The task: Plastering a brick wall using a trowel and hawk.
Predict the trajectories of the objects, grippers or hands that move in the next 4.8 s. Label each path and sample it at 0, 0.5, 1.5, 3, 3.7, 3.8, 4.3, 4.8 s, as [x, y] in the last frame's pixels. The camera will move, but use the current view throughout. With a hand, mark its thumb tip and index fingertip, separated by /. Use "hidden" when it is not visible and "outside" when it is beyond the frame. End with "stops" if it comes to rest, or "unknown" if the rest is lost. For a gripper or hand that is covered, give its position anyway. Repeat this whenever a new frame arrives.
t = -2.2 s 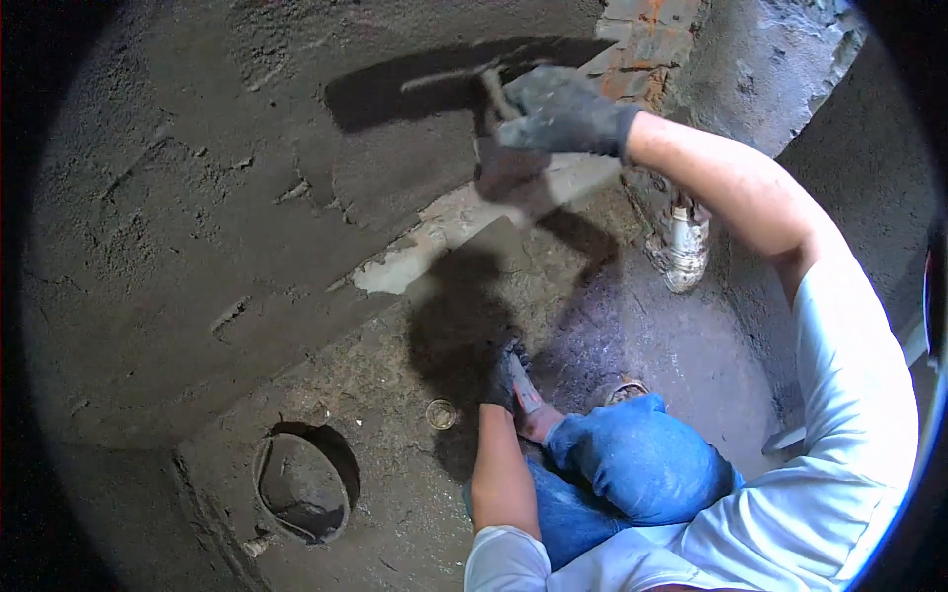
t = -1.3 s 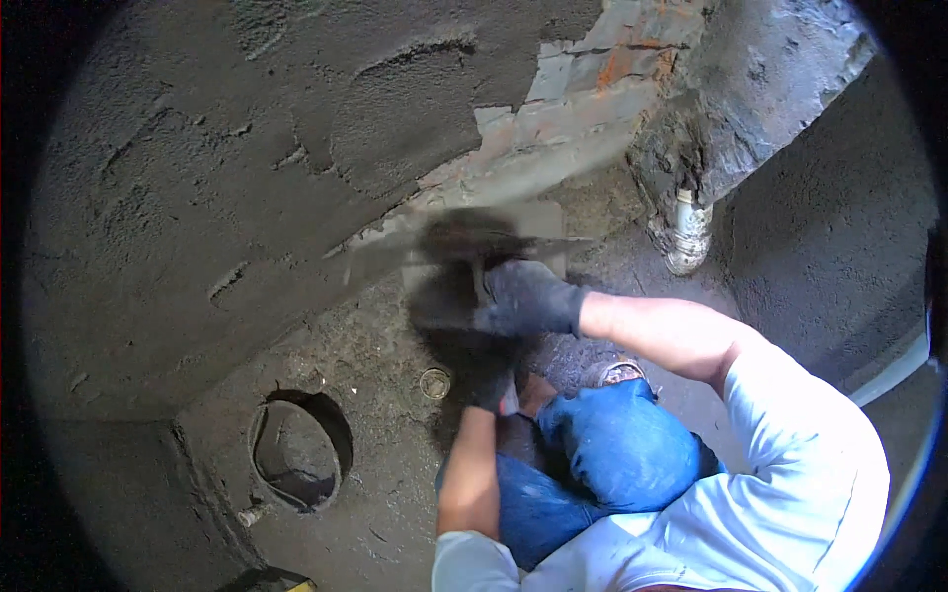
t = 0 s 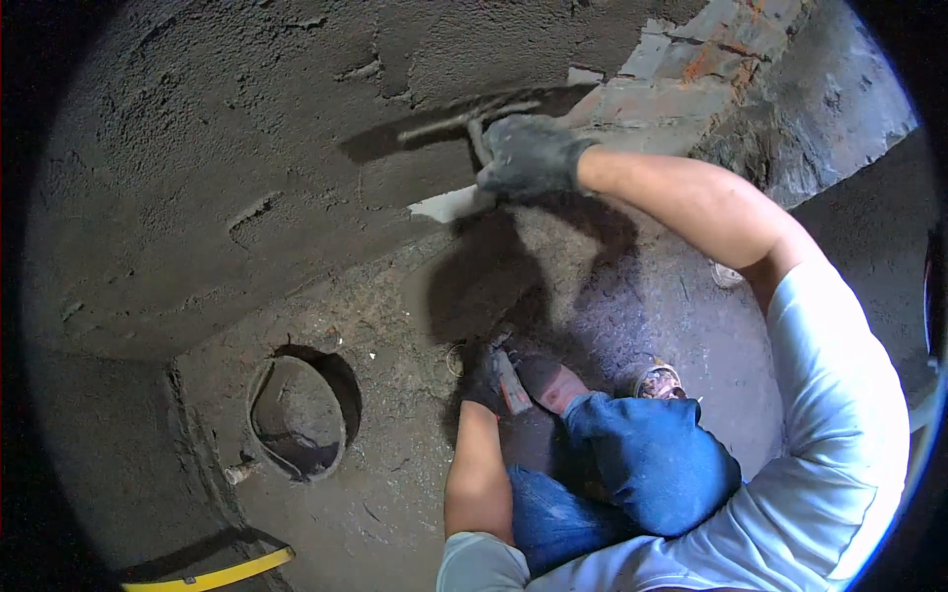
long steel plastering trowel: [467, 121] [519, 6] [531, 264] [549, 68] [571, 7] [519, 161] [500, 205] [519, 143]
square hawk with orange-marked handle: [471, 278] [492, 271] [484, 258] [482, 269] [497, 234] [473, 236] [527, 272] [521, 258]
left hand: [498, 330]/[500, 324] [516, 316]/[531, 317] [518, 328]/[514, 315] [524, 327]/[515, 309] [529, 311]/[519, 297] [535, 303]/[525, 292] [535, 334]/[526, 317] [531, 338]/[512, 311]
right hand: [487, 186]/[508, 164] [542, 85]/[567, 72] [567, 313]/[578, 293] [583, 124]/[592, 106] [597, 106]/[599, 90] [571, 208]/[577, 188] [537, 281]/[555, 250] [546, 185]/[559, 172]

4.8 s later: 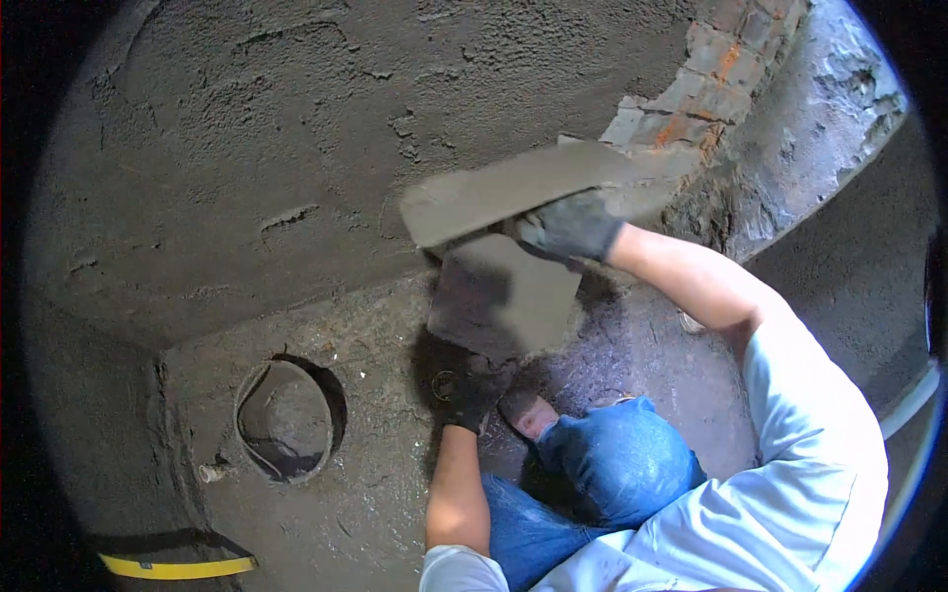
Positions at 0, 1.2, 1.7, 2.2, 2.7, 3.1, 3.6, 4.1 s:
long steel plastering trowel: [511, 194] [479, 338] [466, 391] [450, 390] stops
square hawk with orange-marked handle: [504, 297] [381, 396] [388, 409] [394, 391] stops
empty dented rubber bucket: [283, 420] [283, 420] [283, 420] [283, 420] [289, 434] outside outside outside
left hand: [510, 362]/[494, 338] [420, 371]/[438, 353] [423, 373]/[435, 365] [314, 442]/[309, 448] [302, 483]/[299, 483] outside/[333, 582] [367, 488]/[382, 478] [533, 554]/[503, 540]
right hand: [530, 228]/[541, 219] [501, 376]/[509, 377] [452, 388]/[438, 384] [466, 368]/[451, 374] [528, 399]/[528, 406] [575, 402]/[568, 403] [529, 367]/[528, 367] [534, 335]/[540, 357]

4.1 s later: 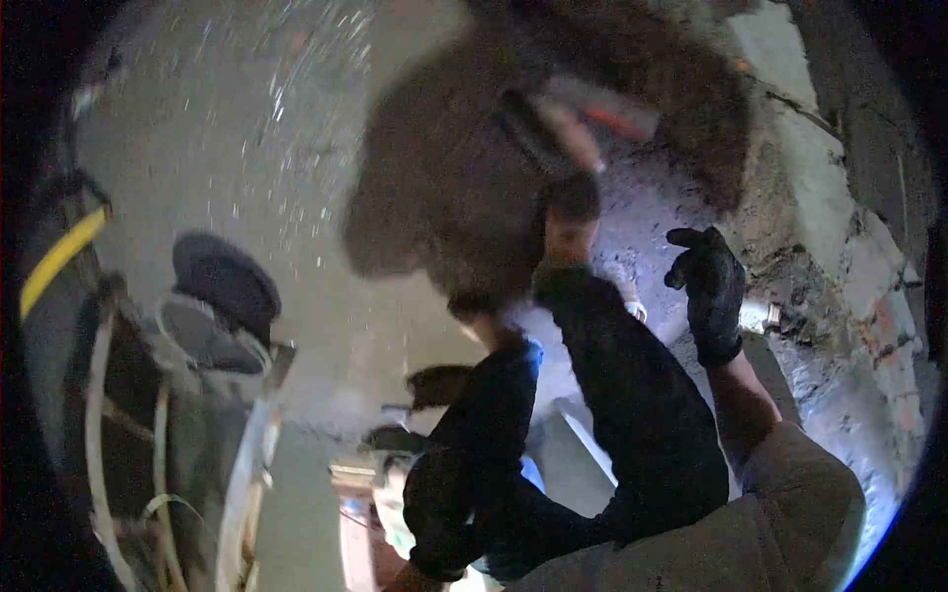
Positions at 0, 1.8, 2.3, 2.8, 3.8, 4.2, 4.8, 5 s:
long steel plastering trowel: [548, 133] [548, 133] [548, 133] [548, 133] [548, 133] [510, 128] [417, 123] [408, 191]
square hawk with orange-marked handle: [467, 67] [467, 67] [467, 67] [467, 67] [559, 16] [430, 113] [394, 410] [425, 360]
bucket full of mortar: hidden [450, 409] [426, 418] [321, 327] [297, 278] stops
left hand: [480, 460]/[464, 431] [471, 460]/[461, 456] [415, 475]/[425, 487] [325, 434]/[336, 423] [569, 82]/[601, 85] [488, 93]/[525, 92] [466, 440]/[473, 443] [475, 404]/[476, 412]
right hand: [720, 239]/[683, 243] [532, 453]/[537, 447] [514, 478]/[518, 468] [496, 484]/[511, 472] [655, 163]/[651, 137] [537, 132]/[529, 99] [511, 207]/[485, 151] [478, 261]/[463, 213]

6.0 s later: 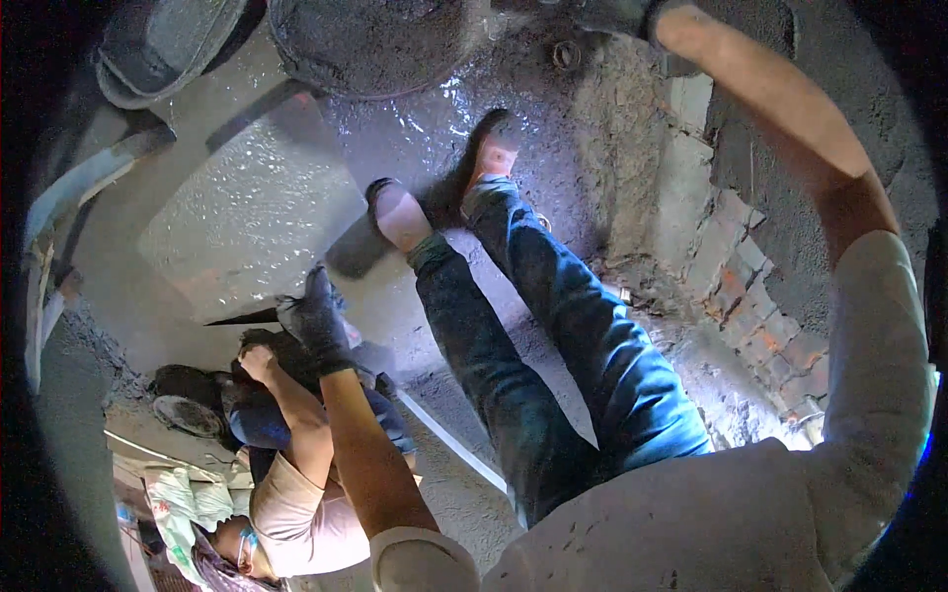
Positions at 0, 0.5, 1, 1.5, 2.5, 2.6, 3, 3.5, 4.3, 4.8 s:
long steel plastering trowel: [541, 7] [407, 78] [448, 67] [574, 134] [616, 281] [618, 282] [649, 273] [674, 184] [646, 182] [679, 142]
square hawk with orange-marked handle: [249, 210] [330, 244] [341, 117] [382, 61] [490, 62] [502, 64] [511, 63] [574, 112] [616, 108] [595, 98]
left hand: [331, 269]/[331, 281] [357, 313]/[354, 319] [343, 204]/[336, 205] [360, 150]/[349, 160] [477, 172]/[460, 162] [485, 174]/[470, 165] [474, 158]/[471, 138] [554, 148]/[546, 144] [558, 132]/[559, 116] [564, 123]/[557, 124]
right hand: [571, 12]/outside [394, 78]/[401, 89] [442, 119]/[443, 91] [543, 223]/[563, 175] [609, 278]/[605, 270] [611, 278]/[607, 270] [634, 276]/[634, 272] [657, 242]/[655, 226] [646, 174]/[652, 158] [659, 151]/[666, 150]

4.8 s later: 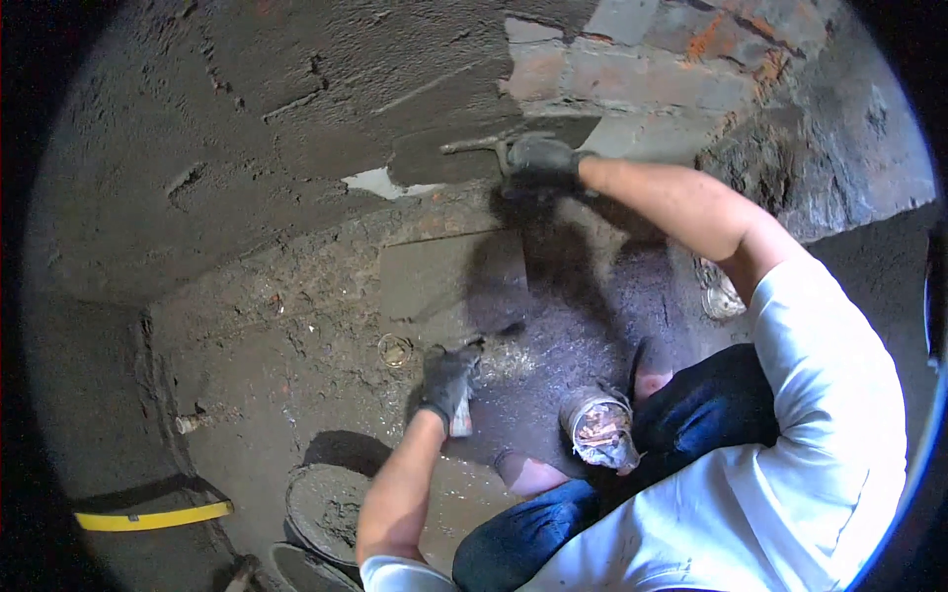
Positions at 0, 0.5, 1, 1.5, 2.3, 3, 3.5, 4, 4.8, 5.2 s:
long steel plastering trowel: [496, 147] [558, 179] [501, 151] [520, 238] [516, 255] [402, 178] [489, 181] [524, 177] [445, 186] [437, 244]
square hawk with orange-marked handle: [453, 287] [442, 308] [461, 289] [440, 248] [429, 266] [412, 326] [447, 270] [456, 280] [418, 286] [402, 294]
left hand: [476, 351]/[479, 355] [475, 372]/[477, 383] [492, 348]/[493, 360] [487, 301]/[495, 319] [449, 354]/[431, 358] [453, 386]/[455, 390] [480, 327]/[480, 343] [478, 342]/[478, 346] [438, 345]/[443, 342] [431, 343]/[433, 348]
right hand: [513, 186]/[513, 169] [569, 207]/[568, 196] [511, 201]/[520, 197] [546, 298]/[557, 282] [527, 289]/[519, 273] [409, 224]/[425, 211] [498, 234]/[498, 214] [513, 221]/[512, 199] [440, 242]/[453, 227] [454, 284]/[462, 277]

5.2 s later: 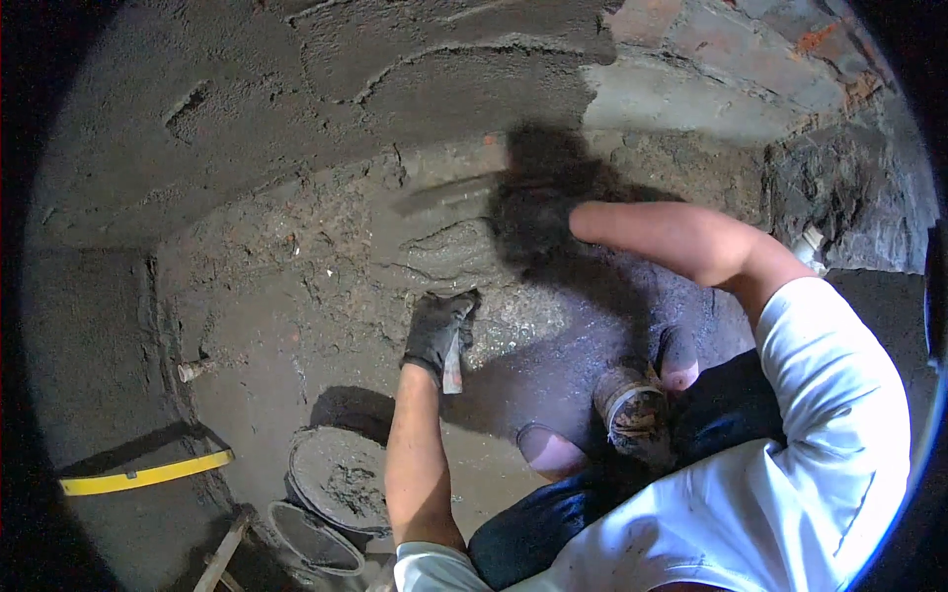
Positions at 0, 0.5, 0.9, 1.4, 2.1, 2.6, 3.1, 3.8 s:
long steel plastering trowel: [489, 188] [435, 164] [487, 198] [543, 235] [632, 175] [740, 114] outside [695, 141]
square hawk with orange-marked handle: [444, 240] [426, 267] [457, 242] [469, 258] [524, 181] [648, 183] [682, 132] [624, 128]
left hand: [471, 300]/[473, 305] [458, 327]/[463, 327] [496, 308]/[501, 306] [549, 326]/[539, 317] [550, 284]/[548, 272] [627, 284]/[610, 263] [699, 225]/[698, 238] [662, 219]/[652, 215]
right hand: [504, 235]/[512, 229] [460, 206]/[467, 204] [516, 263]/[521, 258] [563, 312]/[581, 283] [635, 267]/[650, 251] [739, 174]/[731, 134] [748, 38]/[747, 34] [706, 209]/[720, 186]

